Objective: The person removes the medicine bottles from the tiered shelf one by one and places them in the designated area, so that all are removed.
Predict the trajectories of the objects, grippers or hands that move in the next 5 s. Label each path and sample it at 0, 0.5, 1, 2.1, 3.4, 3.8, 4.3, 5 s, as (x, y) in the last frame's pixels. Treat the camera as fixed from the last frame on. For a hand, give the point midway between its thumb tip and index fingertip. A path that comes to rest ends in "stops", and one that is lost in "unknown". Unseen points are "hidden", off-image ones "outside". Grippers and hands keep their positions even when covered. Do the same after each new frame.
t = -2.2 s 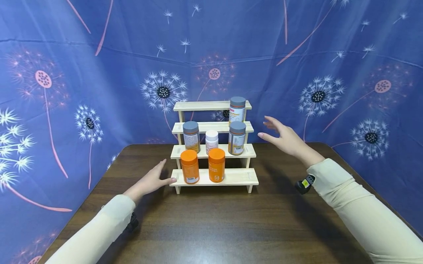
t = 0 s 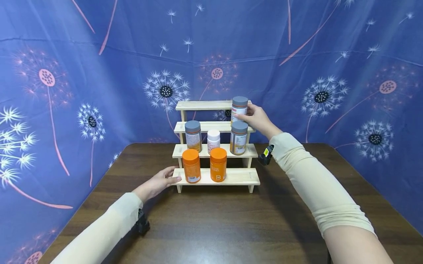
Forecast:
gray-lidded bottle with yellow bottom: (239, 111) (239, 112) (240, 112) (253, 110) (279, 116) (285, 124) (289, 135) (293, 144)
right hand: (241, 109) (241, 110) (242, 110) (257, 107) (284, 112) (291, 121) (296, 131) (301, 141)

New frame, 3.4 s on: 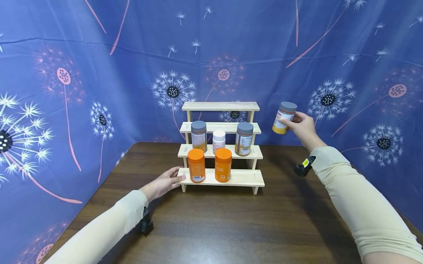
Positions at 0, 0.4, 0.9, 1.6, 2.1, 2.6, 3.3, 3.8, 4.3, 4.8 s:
gray-lidded bottle with yellow bottom: (284, 118) (290, 126) (294, 137) (299, 146) (302, 151) (303, 155) (306, 157) stops
right hand: (289, 114) (296, 123) (301, 134) (307, 144) (310, 149) (311, 153) (314, 155) (314, 155) (317, 148) (319, 143)

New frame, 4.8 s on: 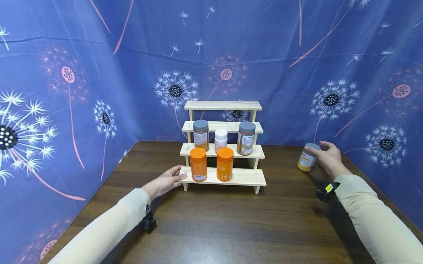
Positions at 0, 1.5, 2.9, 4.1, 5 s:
right hand: (321, 143) (324, 132) (264, 134) (249, 139) (251, 138)

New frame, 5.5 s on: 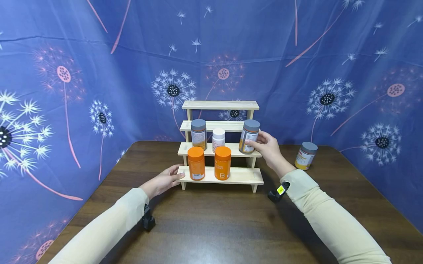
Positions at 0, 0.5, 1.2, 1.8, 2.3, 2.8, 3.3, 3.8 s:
gray-lidded amber bottle: (249, 136) (254, 136) (260, 135) (266, 137) (270, 136) (275, 139) (282, 143) (285, 146)
right hand: (254, 136) (259, 135) (266, 135) (272, 137) (276, 137) (281, 139) (287, 144) (291, 147)

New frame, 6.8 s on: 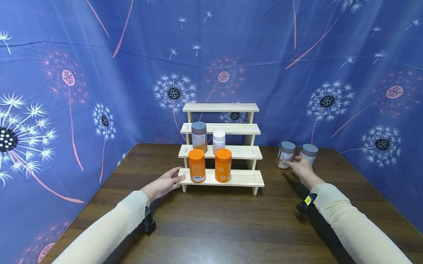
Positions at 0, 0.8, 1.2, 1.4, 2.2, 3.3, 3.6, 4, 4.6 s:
right hand: (296, 160) (292, 163) (288, 159) (287, 156) (277, 146) (249, 136) (243, 134) (231, 135) (223, 136)

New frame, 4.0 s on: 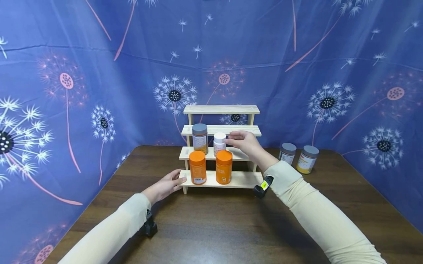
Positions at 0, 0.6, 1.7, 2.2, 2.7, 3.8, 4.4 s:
small white bottle: (219, 144) (219, 144) (219, 144) (228, 141) (244, 139) (287, 141) (305, 144)
right hand: (232, 137) (224, 138) (222, 140) (232, 134) (249, 133) (293, 135) (312, 139)

